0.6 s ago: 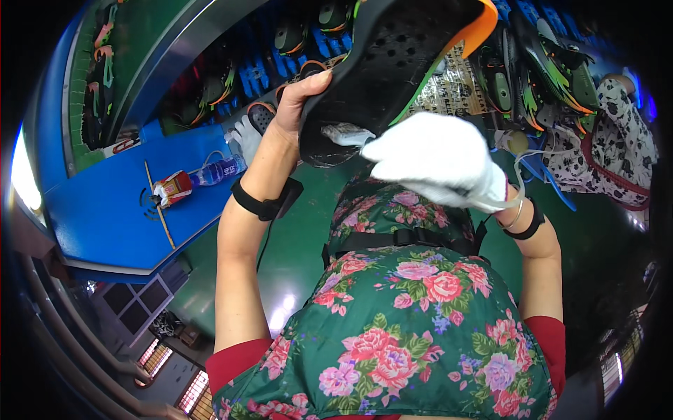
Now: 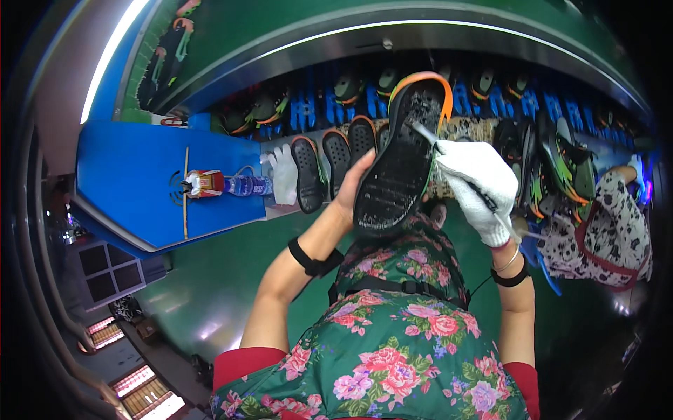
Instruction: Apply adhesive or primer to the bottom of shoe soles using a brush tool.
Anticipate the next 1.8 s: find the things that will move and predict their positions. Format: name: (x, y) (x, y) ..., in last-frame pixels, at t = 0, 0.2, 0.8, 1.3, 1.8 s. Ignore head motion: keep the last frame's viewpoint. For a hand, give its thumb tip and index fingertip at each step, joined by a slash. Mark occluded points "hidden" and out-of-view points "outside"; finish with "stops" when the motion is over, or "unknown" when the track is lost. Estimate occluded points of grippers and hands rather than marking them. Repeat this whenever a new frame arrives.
black shoe sole with orange and green rim: (402, 155) (355, 149) hidden hidden hidden
glue brush with hose: (440, 147) (414, 179) (433, 190) (464, 197) (474, 176)
left hand: (368, 146)/(412, 153) (302, 171)/(377, 160) (206, 56)/(219, 51) outside (335, 83)/(306, 50)
right hand: (448, 171)/(445, 161) (445, 195)/(443, 187) (448, 196)/(444, 181) (478, 204)/(477, 191) (489, 187)/(482, 169)

